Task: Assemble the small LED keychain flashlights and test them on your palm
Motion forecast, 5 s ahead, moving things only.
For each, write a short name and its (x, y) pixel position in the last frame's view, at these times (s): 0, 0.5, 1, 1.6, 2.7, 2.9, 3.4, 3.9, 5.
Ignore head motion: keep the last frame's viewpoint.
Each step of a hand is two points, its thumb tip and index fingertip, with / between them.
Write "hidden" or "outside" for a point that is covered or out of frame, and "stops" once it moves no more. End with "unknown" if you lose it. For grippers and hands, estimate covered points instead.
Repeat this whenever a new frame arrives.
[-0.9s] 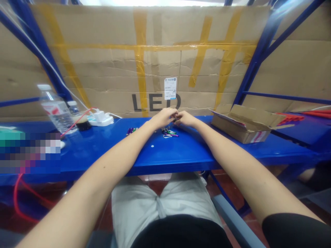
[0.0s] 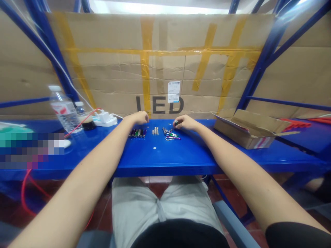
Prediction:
green keychain flashlight: (175, 123) (174, 124) (173, 121) (172, 120) (157, 113) (157, 113) (155, 112) (159, 113) (161, 117)
small flashlight end cap: hidden hidden hidden hidden hidden hidden (165, 129) (169, 114) (167, 116)
left hand: (145, 124)/(148, 123) (146, 128)/(148, 128) (170, 119)/(172, 119) (170, 119)/(174, 118) (158, 108)/(159, 109) (158, 108)/(159, 109) (155, 108)/(157, 108) (158, 110)/(161, 109) (164, 119)/(167, 119)
right hand: (176, 129)/(173, 126) (175, 128)/(172, 126) (174, 126)/(171, 124) (172, 126)/(171, 124) (167, 130)/(164, 131) (167, 128)/(166, 130) (165, 128)/(163, 130) (170, 115)/(168, 115) (166, 117)/(167, 117)

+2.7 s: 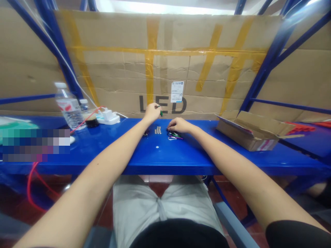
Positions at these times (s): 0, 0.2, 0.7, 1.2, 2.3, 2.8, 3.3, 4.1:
green keychain flashlight: (160, 112) (160, 112) (158, 112) (162, 113) (164, 117) (165, 119) (169, 120) (171, 119)
small flashlight end cap: hidden hidden (168, 129) (172, 114) (170, 116) (169, 119) (172, 121) (174, 120)
left hand: (161, 108)/(162, 109) (161, 108)/(162, 109) (158, 108)/(160, 108) (162, 110)/(164, 109) (167, 119)/(170, 119) (167, 118)/(167, 122) (171, 122)/(170, 123) (171, 120)/(171, 123)
right hand: (170, 129)/(167, 130) (170, 128)/(168, 130) (168, 128)/(165, 129) (173, 115)/(171, 115) (170, 117)/(170, 117) (170, 120)/(173, 123) (170, 122)/(175, 123) (175, 121)/(179, 120)

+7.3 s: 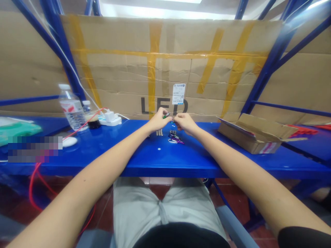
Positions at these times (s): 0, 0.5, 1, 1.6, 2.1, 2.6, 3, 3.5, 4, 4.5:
green keychain flashlight: (166, 116) (168, 118) (170, 119) (169, 116) (169, 121) (170, 120) (168, 127) stops
left hand: (171, 118)/(168, 115) (168, 118)/(171, 119) (167, 117)/(170, 118) (166, 115)/(167, 113) (171, 116)/(169, 116) (173, 113)/(174, 115) (157, 96)/(173, 108) (155, 97)/(172, 109) stops
right hand: (173, 120)/(178, 120) (173, 122)/(176, 123) (175, 119)/(176, 120) (174, 116)/(174, 118) (169, 120)/(169, 124) (169, 124)/(168, 123) (167, 132)/(164, 130) (168, 132)/(165, 132) (168, 133)/(168, 133) (168, 133)/(168, 133)

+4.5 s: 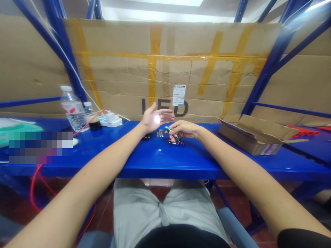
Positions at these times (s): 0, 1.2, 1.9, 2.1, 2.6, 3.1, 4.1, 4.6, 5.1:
green keychain flashlight: (169, 130) (169, 128) (168, 128) (168, 129) (169, 127) (169, 130) (170, 127) (174, 126) (162, 117)
left hand: (156, 100)/(172, 111) (156, 101)/(172, 111) (155, 100)/(173, 109) (154, 99)/(169, 105) (154, 100)/(168, 104) (154, 100)/(169, 105) (168, 117)/(169, 119) (170, 124)/(170, 124) (160, 117)/(158, 117)
right hand: (168, 134)/(169, 134) (168, 133)/(167, 133) (168, 133)/(169, 135) (168, 133)/(168, 135) (168, 131)/(166, 131) (168, 131)/(167, 132) (168, 126)/(168, 129) (173, 126)/(172, 122) (179, 121)/(177, 117)

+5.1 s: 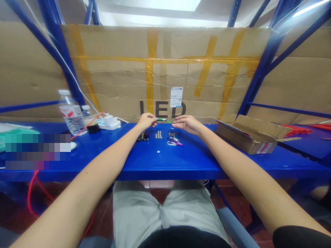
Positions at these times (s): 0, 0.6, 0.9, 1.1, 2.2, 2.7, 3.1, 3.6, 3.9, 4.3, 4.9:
green keychain flashlight: (160, 119) (156, 126) (155, 125) (155, 122) (154, 127) (155, 126) (158, 126) stops
purple flashlight body: hidden hidden hidden hidden hidden hidden hidden (164, 121) (171, 122) stops
green carabiner clip: (169, 123) (165, 124) (163, 124) stops
left hand: (158, 119)/(156, 119) (157, 125)/(154, 123) (154, 124)/(152, 121) (155, 123)/(153, 119) (149, 127)/(153, 127) (149, 128)/(153, 126) (150, 137)/(154, 133) (164, 129)/(167, 117) (164, 122)/(167, 123) (151, 130)/(160, 133) (149, 130)/(158, 132)
right hand: (177, 123)/(175, 118) (174, 124)/(174, 121) (175, 125)/(174, 123) (174, 126)/(174, 124) (165, 128)/(159, 130) (166, 128)/(162, 128) (170, 125)/(165, 127) (166, 123)/(166, 126) (168, 123)/(169, 125) stops

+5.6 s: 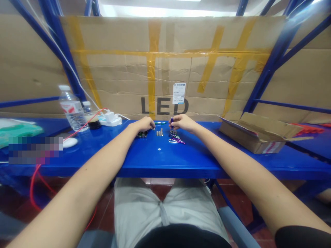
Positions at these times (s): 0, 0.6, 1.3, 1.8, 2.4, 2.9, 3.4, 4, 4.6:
left hand: (151, 128)/(156, 129) (152, 129)/(155, 129) (149, 129)/(152, 129) (160, 119)/(163, 119) (171, 121)/(172, 121) (171, 121)/(172, 122) (156, 122)/(160, 124) (154, 131)/(155, 131) (170, 122)/(171, 122)

